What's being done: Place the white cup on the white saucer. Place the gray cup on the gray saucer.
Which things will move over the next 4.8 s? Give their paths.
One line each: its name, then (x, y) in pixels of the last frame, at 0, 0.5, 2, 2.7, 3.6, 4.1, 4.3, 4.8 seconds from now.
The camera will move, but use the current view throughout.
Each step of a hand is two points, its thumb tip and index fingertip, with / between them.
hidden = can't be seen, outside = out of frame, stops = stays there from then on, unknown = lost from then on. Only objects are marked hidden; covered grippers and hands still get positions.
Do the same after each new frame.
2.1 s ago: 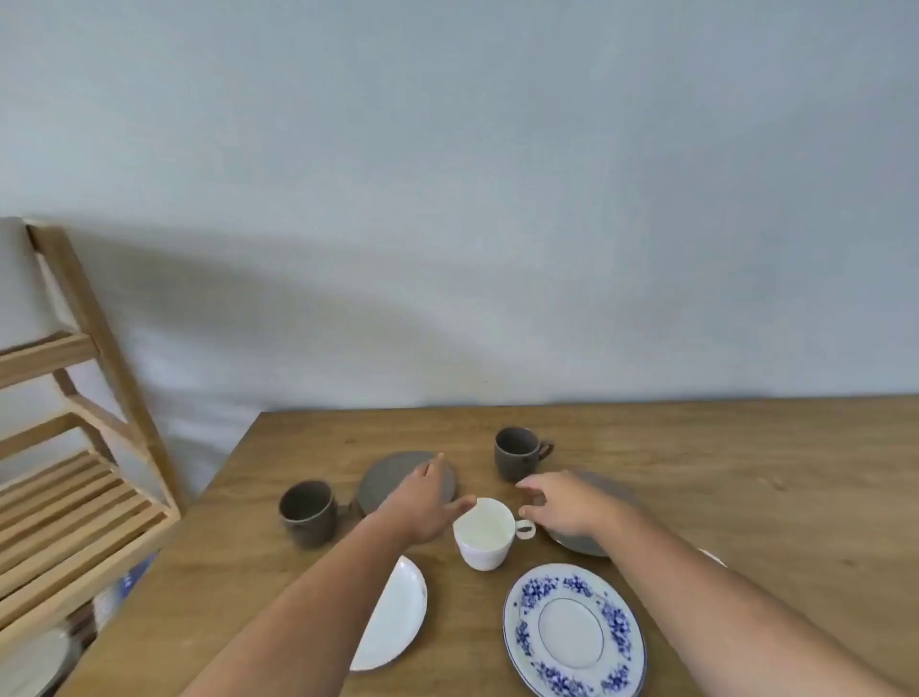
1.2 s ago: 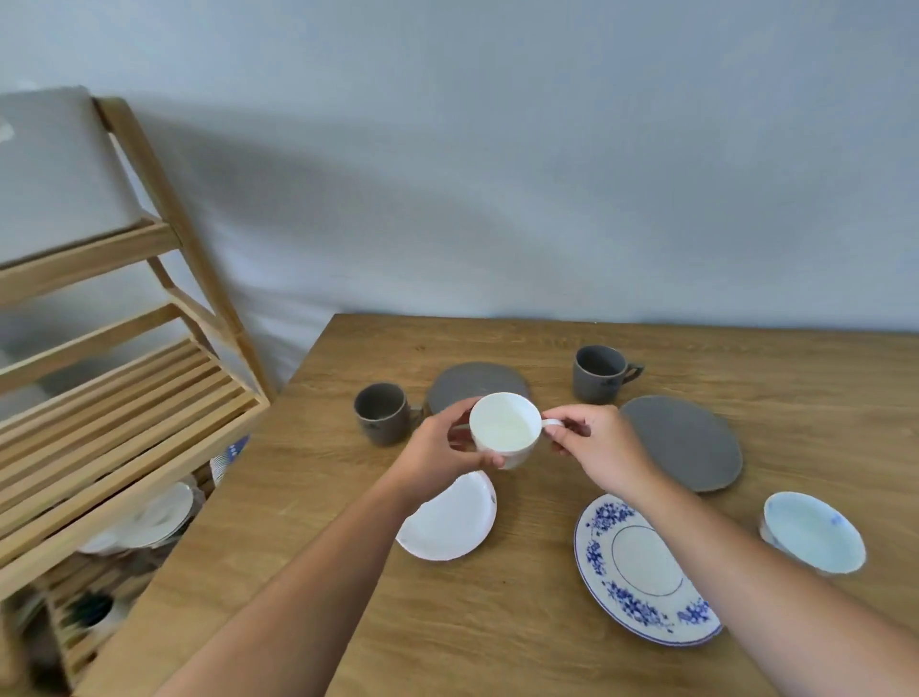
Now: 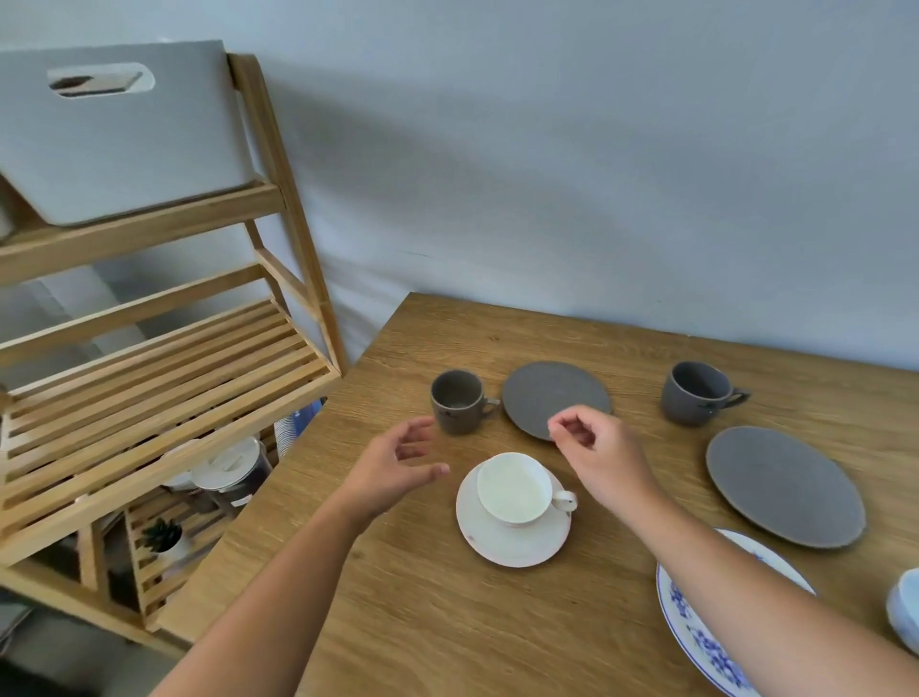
gray cup: (458, 401) (459, 398) (559, 378) stops
gray cup: (696, 392) (696, 392) (696, 392) (696, 392) (766, 376) (799, 458) (804, 462) (803, 465)
left hand: (451, 468)/(436, 416) (449, 427)/(446, 383) (548, 405)/(546, 361) (698, 385)/(675, 325) (768, 399)/(750, 348) (800, 485)/(782, 430) (803, 490)/(782, 430) (810, 487)/(757, 394)
right hand: (553, 425)/(546, 428) (488, 403)/(487, 394) (594, 386)/(591, 373) (761, 386)/(753, 365) (821, 392)/(807, 383) (857, 475)/(840, 465) (861, 481)/(844, 466) outside/(911, 468)

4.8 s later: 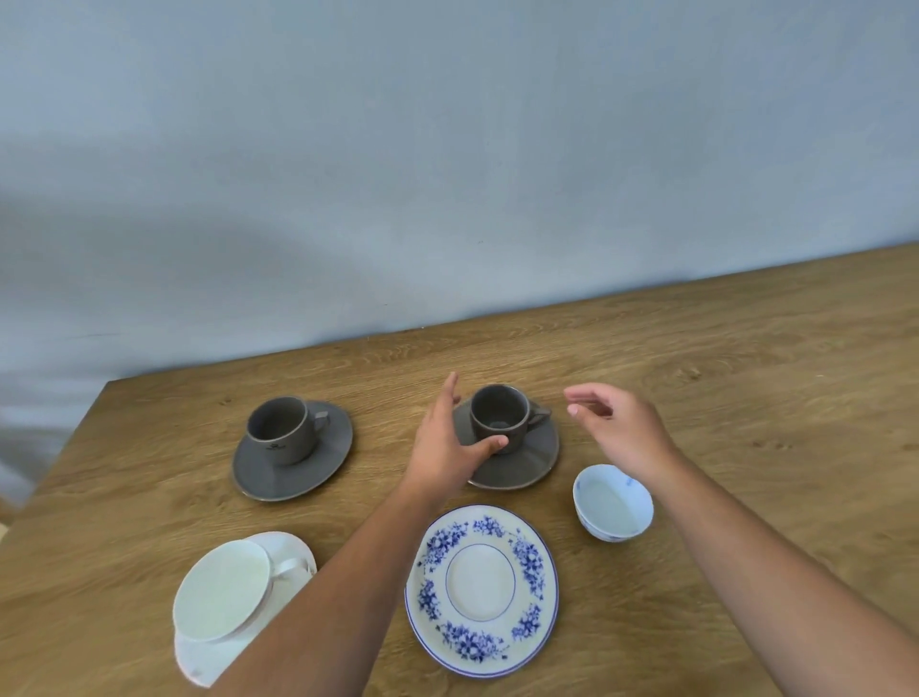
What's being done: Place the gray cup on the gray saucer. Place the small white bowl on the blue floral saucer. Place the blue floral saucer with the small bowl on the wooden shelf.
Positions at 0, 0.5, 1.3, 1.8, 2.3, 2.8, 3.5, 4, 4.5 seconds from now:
small white and blue bowl: (613, 503) (613, 503) (513, 532) (484, 568) (482, 566) (484, 565) (86, 641) outside outside
blue floral saucer: (481, 589) (481, 589) (481, 589) (481, 589) (481, 589) (486, 580) (147, 638) outside outside
left hand: (504, 440)/(453, 373) (597, 537)/(566, 451) (500, 582)/(494, 498) (469, 621)/(463, 525) (419, 588)/(409, 568) (422, 590)/(427, 572) outside outside outside
right hand: (572, 408)/(562, 391) (649, 540)/(639, 473) (528, 582)/(523, 514) (497, 619)/(495, 542) (560, 576)/(554, 548) (538, 570)/(533, 559) (199, 577)/(184, 577) outside outside

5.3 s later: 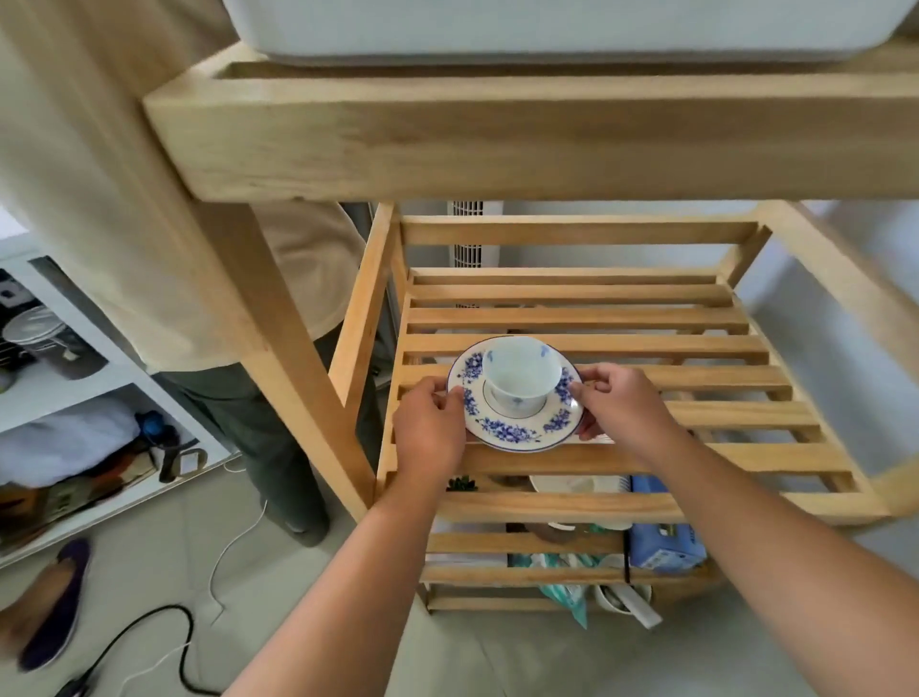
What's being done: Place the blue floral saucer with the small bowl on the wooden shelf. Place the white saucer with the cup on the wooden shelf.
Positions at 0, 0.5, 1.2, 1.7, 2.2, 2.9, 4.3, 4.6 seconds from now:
white teacup: hidden hidden hidden hidden hidden hidden outside (866, 567)
white saucer: hidden hidden hidden hidden hidden hidden outside (831, 615)
small white and blue bowl: (520, 375) (507, 323) (505, 317) (506, 296) stops
blue floral saucer: (515, 395) (505, 343) (503, 335) (502, 314) stops
left hand: (457, 379)/(455, 379) (451, 331)/(446, 336) (482, 362)/(448, 326) (485, 336)/(453, 305) (587, 395)/(558, 348) unknown
right hand: (570, 383)/(568, 382) (554, 328)/(552, 328) (530, 370)/(558, 321) (529, 344)/(559, 303) (656, 434)/(676, 378) unknown

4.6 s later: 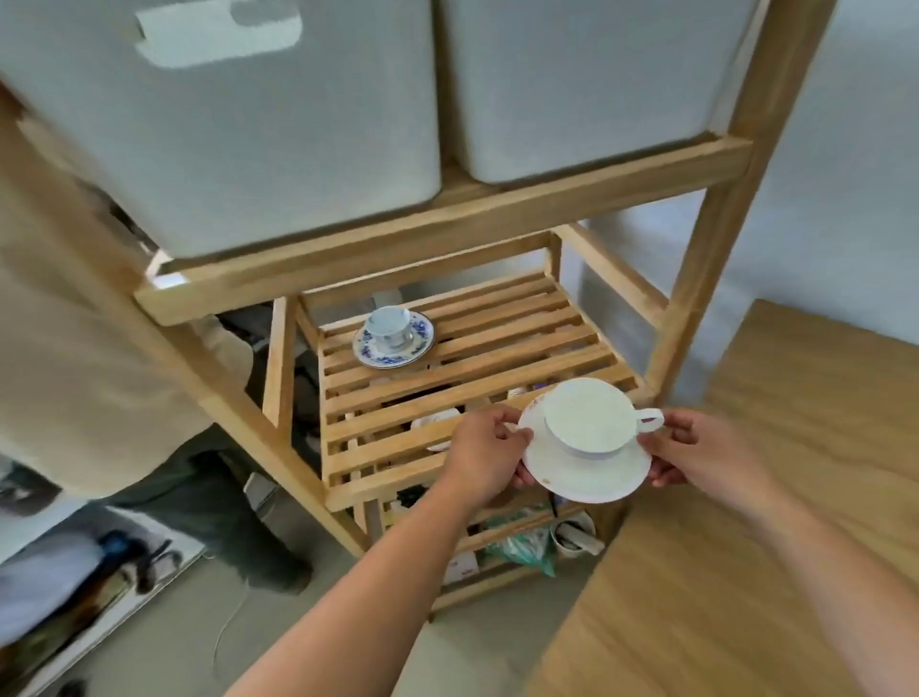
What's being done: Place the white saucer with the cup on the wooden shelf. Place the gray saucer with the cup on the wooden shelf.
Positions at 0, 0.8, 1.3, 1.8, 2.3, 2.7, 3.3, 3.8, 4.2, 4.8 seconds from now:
white teacup: (590, 418) (485, 344) (496, 332) (497, 324) (498, 298) stops
white saucer: (584, 451) (484, 364) (495, 352) (497, 343) (496, 316) stops
left hand: (523, 428)/(528, 421) (444, 358)/(447, 356) (460, 345)/(459, 344) (485, 361)/(468, 341) (489, 330)/(469, 319) (490, 336)/(467, 310) (707, 450)/(680, 397) outside outside outside
right hand: (638, 437)/(628, 426) (514, 345)/(511, 339) (525, 332)/(527, 325) (522, 352)/(532, 325) (523, 322)/(530, 302) (530, 325)/(534, 303) (778, 500)/(782, 458) outside outside outside

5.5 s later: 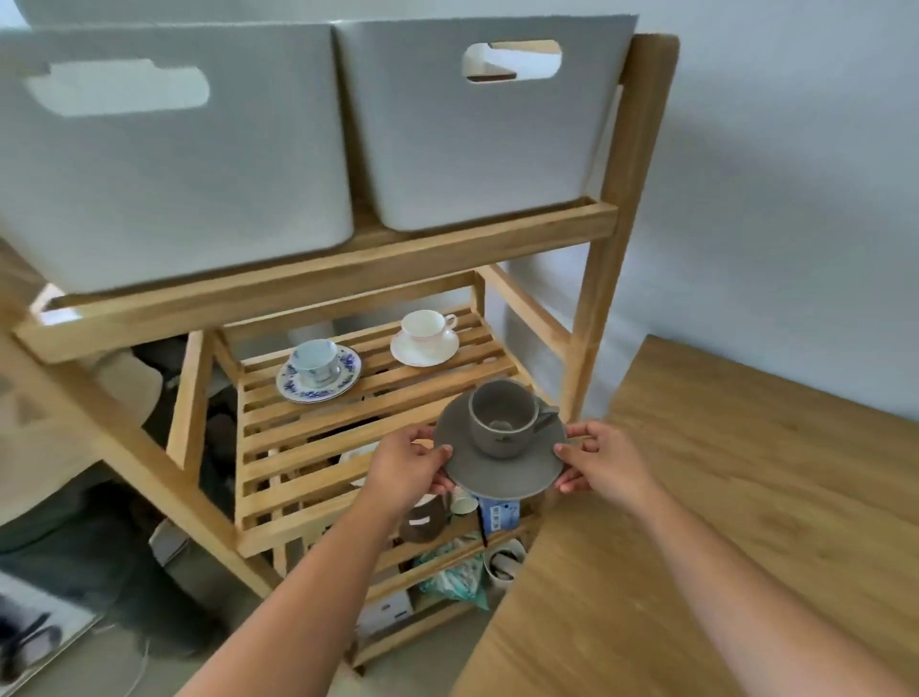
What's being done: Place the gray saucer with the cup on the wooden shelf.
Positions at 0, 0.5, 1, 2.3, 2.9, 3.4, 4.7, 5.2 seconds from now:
gray cup: (503, 418) (352, 427) (328, 430) (320, 430) stops
gray saucer: (501, 448) (353, 451) (331, 452) stops
gray cup: outside outside outside outside outside outside (602, 437) (470, 399)
gray saucer: outside outside outside outside outside outside (592, 465) (468, 423)
left hand: (446, 447)/(443, 438) (304, 461)/(300, 450) (284, 465)/(278, 457) (678, 483)/(678, 468) outside outside (533, 449)/(537, 446) (419, 422)/(422, 417)
right hand: (556, 447)/(556, 442) (398, 439)/(402, 432) (374, 438)/(376, 431) (822, 569)/(828, 552) outside outside (650, 471)/(641, 459) (509, 417)/(507, 414)

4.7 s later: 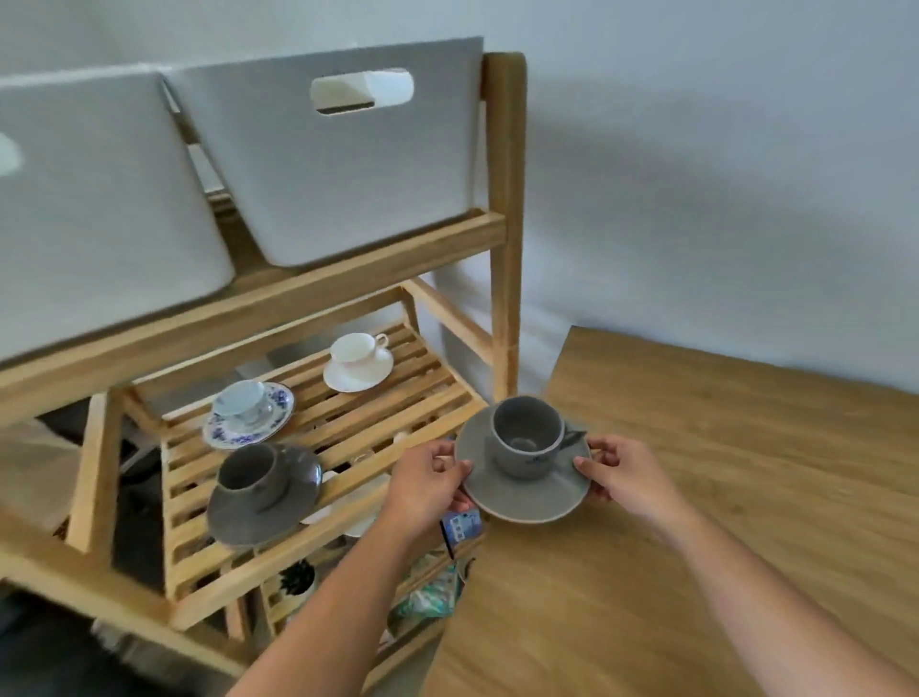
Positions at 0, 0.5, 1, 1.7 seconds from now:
gray cup: (526, 437) (402, 419) (397, 409) (394, 403)
gray saucer: (523, 466) (404, 443) (402, 429) (399, 423)
left hand: (464, 460)/(469, 456) (353, 451)/(357, 445) (361, 439)/(358, 433) (357, 430)/(352, 429)
right hand: (576, 461)/(567, 451) (444, 430)/(442, 427) (437, 412)/(434, 410) (431, 402)/(433, 401)

